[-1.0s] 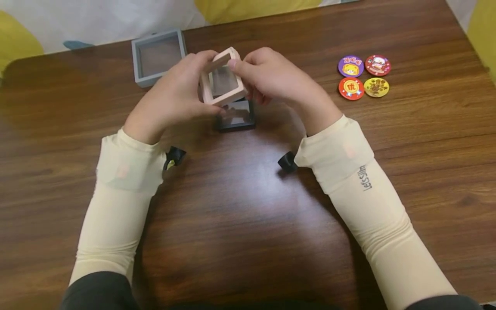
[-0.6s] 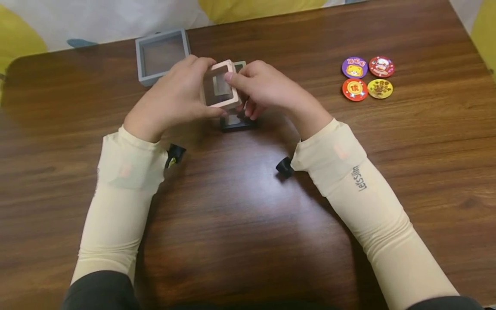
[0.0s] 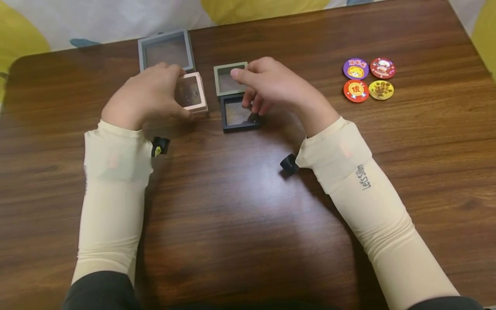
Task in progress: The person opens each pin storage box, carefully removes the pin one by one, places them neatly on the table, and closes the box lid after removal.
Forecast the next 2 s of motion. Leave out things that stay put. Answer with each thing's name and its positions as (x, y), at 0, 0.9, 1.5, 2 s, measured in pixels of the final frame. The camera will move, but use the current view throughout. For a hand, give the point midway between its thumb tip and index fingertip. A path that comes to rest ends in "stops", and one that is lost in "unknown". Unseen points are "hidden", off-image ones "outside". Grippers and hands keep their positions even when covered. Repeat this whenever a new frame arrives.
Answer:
left hand: (188, 100) (186, 105) (185, 110) (185, 110)

